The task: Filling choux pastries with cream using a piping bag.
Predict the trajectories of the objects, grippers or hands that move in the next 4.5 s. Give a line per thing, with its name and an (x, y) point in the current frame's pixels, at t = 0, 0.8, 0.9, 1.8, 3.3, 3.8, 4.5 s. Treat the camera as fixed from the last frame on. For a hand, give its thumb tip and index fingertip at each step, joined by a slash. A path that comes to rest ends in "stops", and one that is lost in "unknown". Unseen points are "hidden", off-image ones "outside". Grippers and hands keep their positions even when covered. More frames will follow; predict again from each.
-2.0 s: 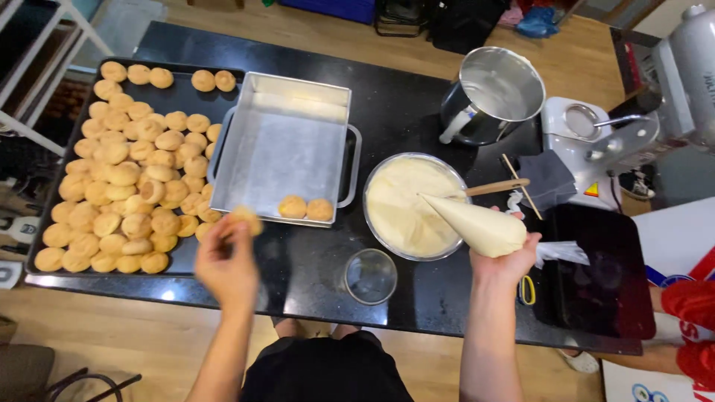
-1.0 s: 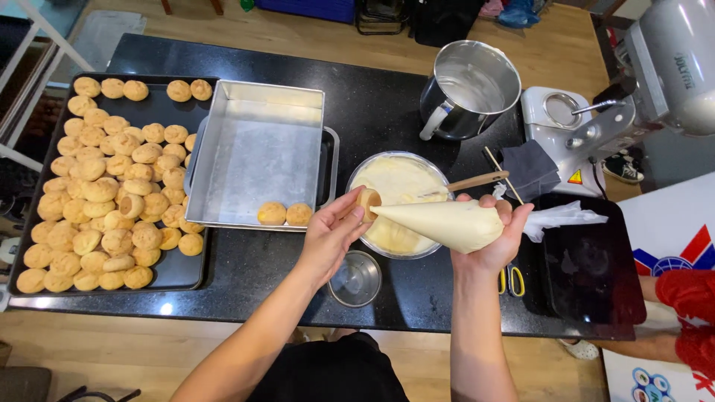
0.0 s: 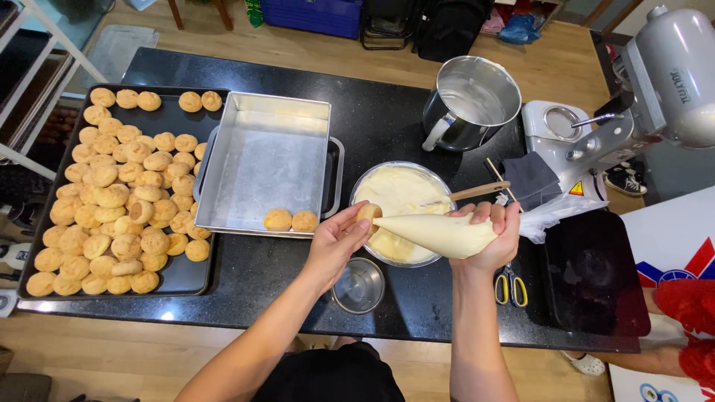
cream-filled piping bag: (447, 234) (439, 234) (439, 234) (448, 238) (482, 235) (465, 219) (479, 221)
golden choux pastry: (369, 216) (367, 216) (368, 217) (374, 222) (253, 217) (247, 217) (247, 217)
left hand: (365, 222)/(369, 203) (364, 223)/(367, 204) (365, 224)/(368, 205) (376, 229)/(376, 210) (253, 217)/(248, 202) (256, 237)/(242, 196) (188, 240)/(184, 237)
right hand: (521, 208)/(495, 229) (510, 208)/(487, 229) (510, 207)/(486, 228) (512, 217)/(495, 234) (547, 227)/(529, 241) (529, 212)/(512, 226) (539, 218)/(515, 216)

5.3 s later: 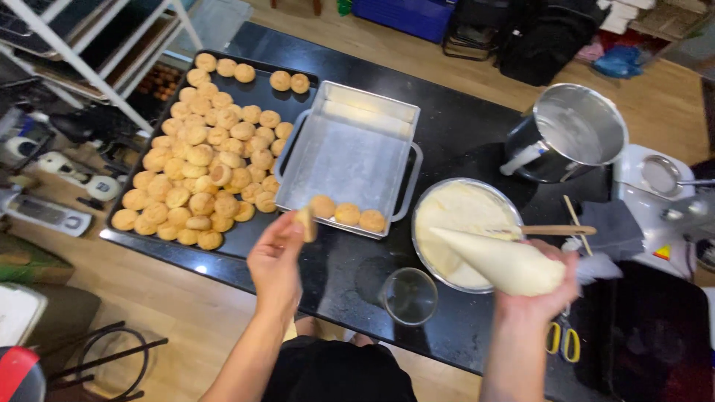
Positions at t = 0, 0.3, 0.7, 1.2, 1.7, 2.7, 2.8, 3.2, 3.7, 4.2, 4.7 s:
cream-filled piping bag: (508, 264) (485, 262) (505, 276) (514, 273) (513, 268) (518, 274) (521, 275) (519, 276) (545, 293) (569, 321) (550, 303)
golden choux pastry: (305, 224) (394, 229) (417, 235) (426, 236) (431, 233) (437, 236) (441, 238) (444, 241) (445, 249) (452, 256) (297, 192)
left hand: (299, 227)/(294, 213) (382, 234)/(392, 214) (413, 252)/(416, 220) (427, 255)/(429, 222) (432, 250)/(433, 219) (440, 253)/(440, 223) (444, 255)/(444, 224) (445, 253)/(448, 229) (447, 256)/(454, 235) (454, 268)/(460, 247) (297, 202)/(307, 184)
right hand: (581, 258)/(556, 262) (567, 244)/(547, 268) (610, 261)/(571, 285) (618, 250)/(580, 281) (614, 251)/(577, 278) (617, 256)/(582, 284) (619, 260)/(584, 285) (610, 270)/(581, 288) (636, 306)/(606, 318) (657, 350)/(628, 359) (635, 320)/(606, 330)

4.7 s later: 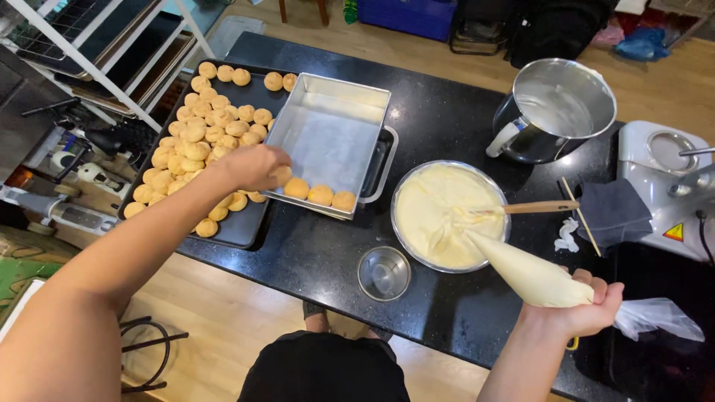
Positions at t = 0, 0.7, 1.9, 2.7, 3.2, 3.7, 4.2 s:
cream-filled piping bag: (536, 277) (547, 252) (526, 218) (430, 223) (444, 233) (440, 229) (442, 225)
golden choux pastry: (207, 228) (207, 228) (206, 211) (325, 194) (347, 201) (357, 207) (361, 203)
left hand: (276, 180)/(285, 164) (223, 146)/(224, 142) (213, 209)/(204, 206) (314, 198)/(319, 177) (347, 217)/(349, 185) (355, 222)/(359, 189) (361, 217)/(365, 185)
right hand: (625, 290)/(593, 301) (626, 269)/(593, 281) (568, 193)/(547, 193) (512, 203)/(475, 210) (541, 213)/(499, 235) (535, 185)/(498, 223) (527, 179)/(497, 217)

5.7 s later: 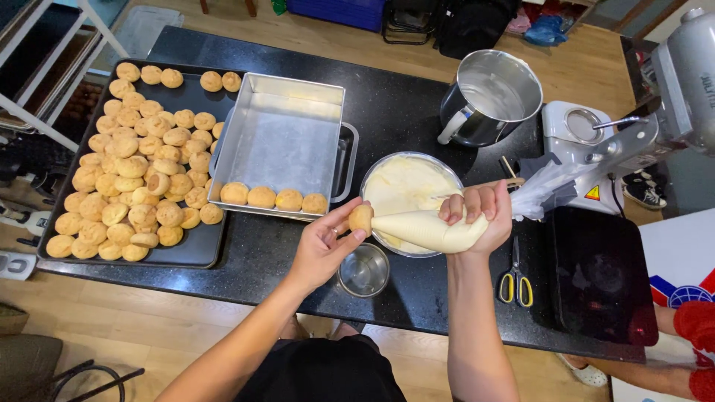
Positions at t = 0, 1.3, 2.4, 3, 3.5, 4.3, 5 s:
cream-filled piping bag: (438, 230) (469, 244) (444, 218) (400, 188) (448, 197) (447, 207) (459, 213)
golden choux pastry: (361, 218) (338, 188) hidden (311, 182) stops
left hand: (362, 233)/(361, 199) (342, 199)/(344, 177) (399, 177)/(397, 144) (433, 109)/(439, 163) (479, 180)/(470, 171) (437, 233)/(438, 185) (148, 244)/(124, 233)
right hand: (505, 182)/(489, 218) (546, 241)/(520, 258) (487, 166)/(473, 179) (410, 153)/(408, 143) (438, 177)/(432, 174) (470, 190)/(452, 188) (508, 208)/(499, 206)

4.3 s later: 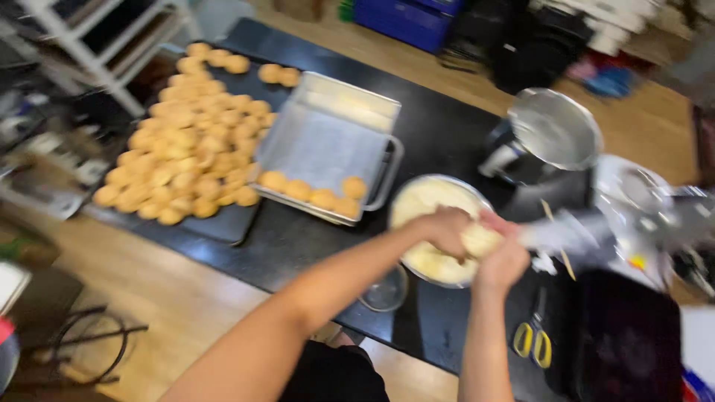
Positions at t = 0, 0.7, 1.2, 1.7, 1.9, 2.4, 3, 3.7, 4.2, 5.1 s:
cream-filled piping bag: (478, 239) (488, 248) (487, 252) (481, 254) (482, 251) (472, 245) (471, 244) (472, 240) (472, 244) (475, 247)
golden choux pastry: (181, 204) (159, 202) (192, 223) (216, 225) (216, 224) (366, 204) (397, 211) (398, 211) (400, 213) (405, 217)
left hand: (462, 263)/(472, 214) (179, 210)/(160, 195) (203, 230)/(189, 218) (218, 227)/(212, 222) (214, 221)/(207, 223) (361, 213)/(366, 188) (382, 213)/(393, 192) (400, 228)/(401, 197) (401, 229)/(404, 200) (405, 234)/(407, 203)
right hand: (508, 227)/(488, 221) (542, 254)/(533, 250) (543, 254)/(528, 261) (542, 265)/(525, 269) (536, 264)/(523, 269) (537, 253)/(519, 244) (572, 260)/(525, 266) (566, 237)/(526, 259) (562, 240)/(524, 263) (563, 245)/(526, 267)

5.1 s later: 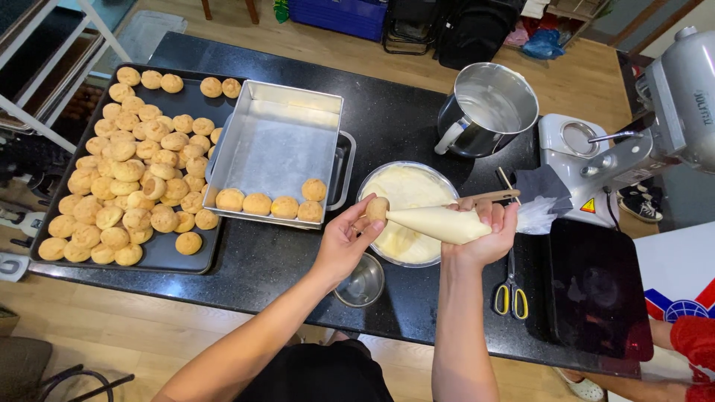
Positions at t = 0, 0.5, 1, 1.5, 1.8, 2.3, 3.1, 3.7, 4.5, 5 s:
cream-filled piping bag: (447, 223) (450, 230) (479, 252) (489, 252) (479, 232) (477, 217) (472, 214) (403, 208) (420, 214) (418, 211)
golden choux pastry: (378, 209) (384, 214) (397, 233) (290, 174) (285, 181) stops
golden choux pastry: (163, 219) (163, 219) (163, 219) (163, 219) (163, 219) (163, 219) (159, 213) (318, 194) (346, 205) (348, 206)
left hand: (381, 224)/(377, 194) (389, 231)/(384, 202) (397, 250)/(399, 221) (294, 186)/(282, 163) (304, 190)/(278, 166) (210, 219)/(201, 203) (166, 211)/(158, 205) (303, 200)/(302, 172) (344, 218)/(342, 191) (345, 217)/(343, 189)
right hand: (521, 206)/(493, 232) (513, 220)/(497, 237) (547, 264)/(525, 274) (552, 265)/(532, 272) (543, 238)/(527, 243) (538, 217)/(518, 228) (531, 211)/(513, 220) (476, 187)/(455, 215) (493, 182)/(473, 216) (490, 181)/(468, 214)

